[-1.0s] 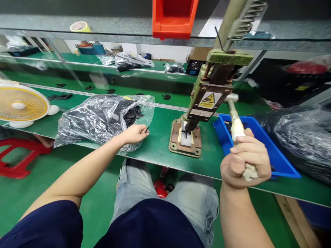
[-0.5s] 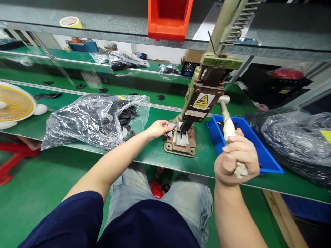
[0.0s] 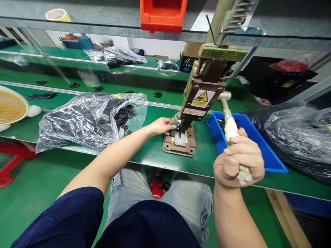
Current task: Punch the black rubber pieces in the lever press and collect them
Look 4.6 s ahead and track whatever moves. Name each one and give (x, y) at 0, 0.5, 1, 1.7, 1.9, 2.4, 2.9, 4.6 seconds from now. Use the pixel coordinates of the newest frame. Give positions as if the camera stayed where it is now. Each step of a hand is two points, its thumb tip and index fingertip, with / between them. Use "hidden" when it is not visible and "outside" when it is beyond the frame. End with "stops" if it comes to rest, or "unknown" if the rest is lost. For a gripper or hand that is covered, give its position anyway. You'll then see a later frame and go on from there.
tape-wrapped press lever: (231, 131) (231, 131) (242, 127) (308, 76) stops
flat grey-black rubber piece: (174, 127) (174, 129) (174, 129) (167, 152) (167, 157) (168, 158) (172, 161) hidden
narrow curved black strip: (179, 132) (179, 132) (179, 132) (179, 152) (180, 156) (176, 157) (180, 160) hidden
left hand: (178, 127)/(171, 127) (179, 128)/(169, 127) (181, 128)/(170, 128) (173, 151)/(164, 150) (173, 155)/(164, 155) (175, 156)/(164, 154) (174, 156)/(165, 159) (163, 134)/(160, 137)
right hand: (230, 156)/(230, 161) (230, 156)/(231, 163) (251, 145)/(252, 144) (170, 157)/(171, 152) (170, 160)/(172, 158) (175, 165)/(174, 159) (177, 168)/(175, 163) unknown

